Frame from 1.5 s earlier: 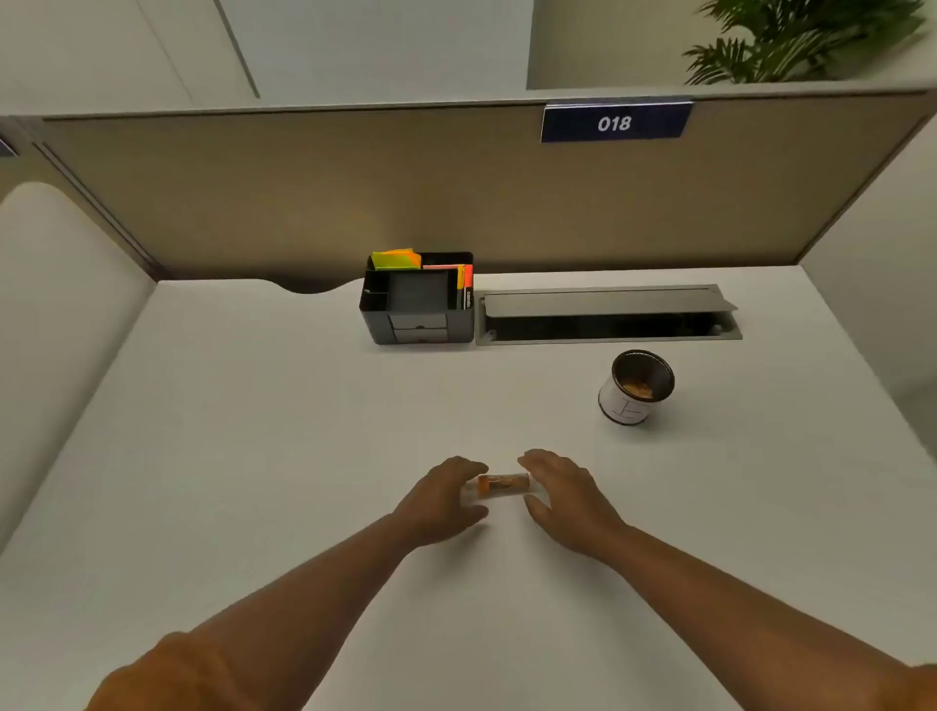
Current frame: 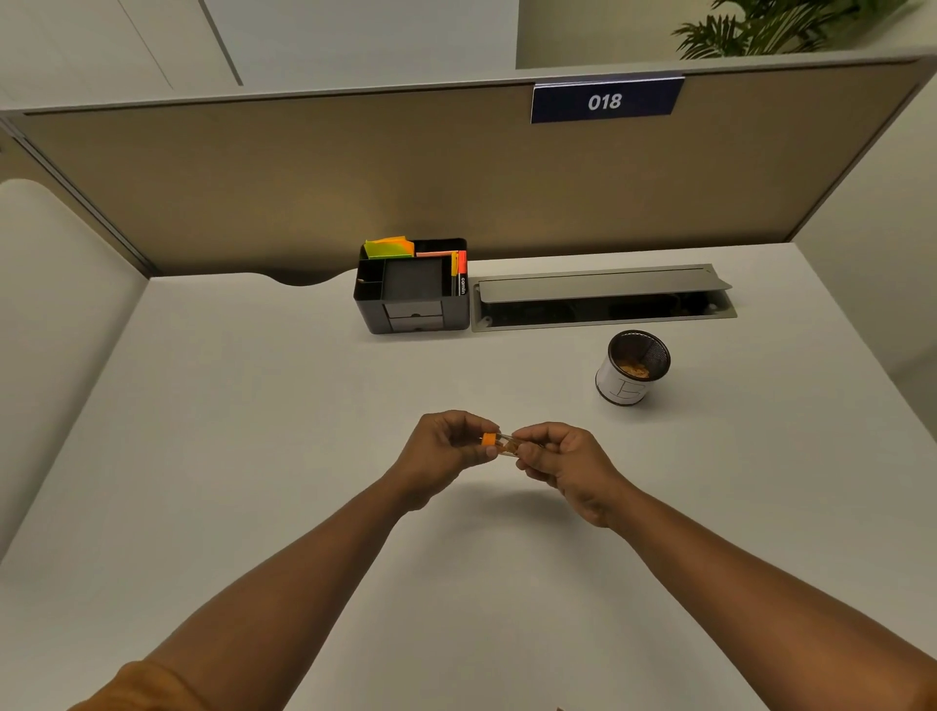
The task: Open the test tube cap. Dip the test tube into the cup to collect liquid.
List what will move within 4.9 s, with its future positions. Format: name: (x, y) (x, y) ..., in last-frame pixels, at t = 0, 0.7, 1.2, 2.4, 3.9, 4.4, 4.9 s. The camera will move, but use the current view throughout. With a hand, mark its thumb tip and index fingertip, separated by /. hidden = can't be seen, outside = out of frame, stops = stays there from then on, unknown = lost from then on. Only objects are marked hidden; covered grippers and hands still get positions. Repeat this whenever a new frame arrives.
clear test tube: (512, 444) (520, 440) (594, 369) (666, 365) (648, 341) (658, 343) (572, 375)
orange test tube cap: (489, 440) (488, 434) (505, 442) (516, 431) (514, 429) (514, 430) (503, 394)
left hand: (495, 453)/(497, 432) (485, 434)/(484, 426) (509, 443)/(510, 441) (514, 431)/(514, 432) (513, 433)/(514, 428) (512, 433)/(513, 429) (512, 402)/(505, 389)
right hand: (517, 450)/(514, 437) (529, 452)/(522, 435) (607, 385)/(617, 371) (668, 372)/(692, 362) (651, 342)/(657, 328) (657, 343)/(667, 327) (589, 377)/(596, 363)

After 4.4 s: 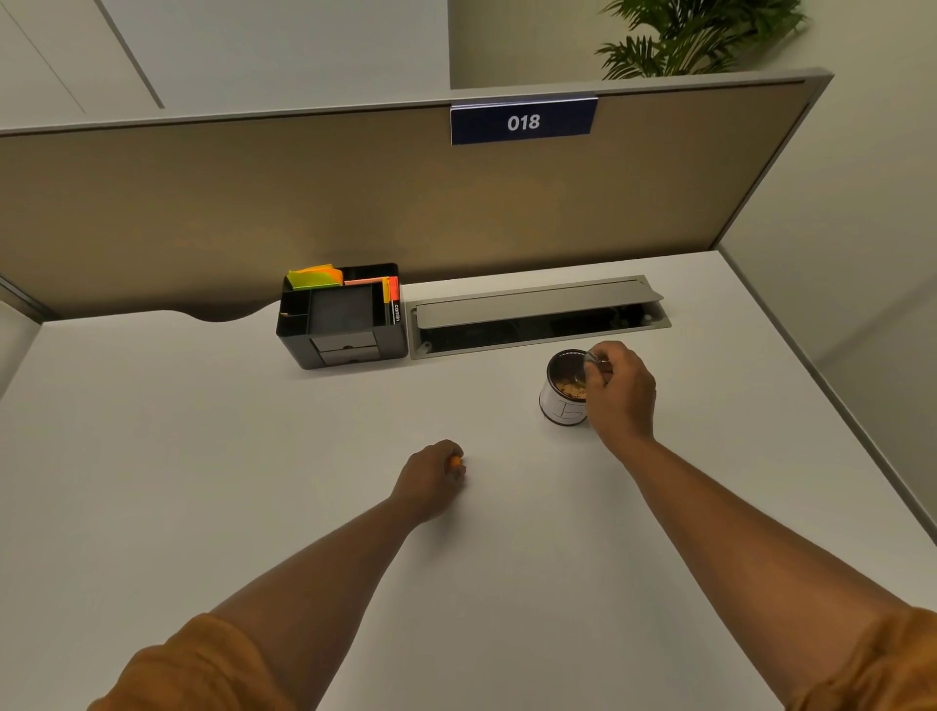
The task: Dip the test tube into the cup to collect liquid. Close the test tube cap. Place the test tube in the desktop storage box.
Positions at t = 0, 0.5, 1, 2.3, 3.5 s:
clear test tube: (593, 364) (507, 406) (428, 448) (433, 465) (399, 365)
orange test tube cap: (457, 463) (437, 431) (382, 457) (402, 466) (371, 358)
left hand: (455, 467)/(457, 462) (446, 440)/(439, 426) (384, 467)/(385, 442) (392, 470)/(398, 450) (358, 461)/(368, 447)
right hand: (592, 363)/(600, 346) (524, 407)/(529, 391) (453, 459)/(452, 437) (455, 474)/(451, 455) (412, 376)/(409, 367)

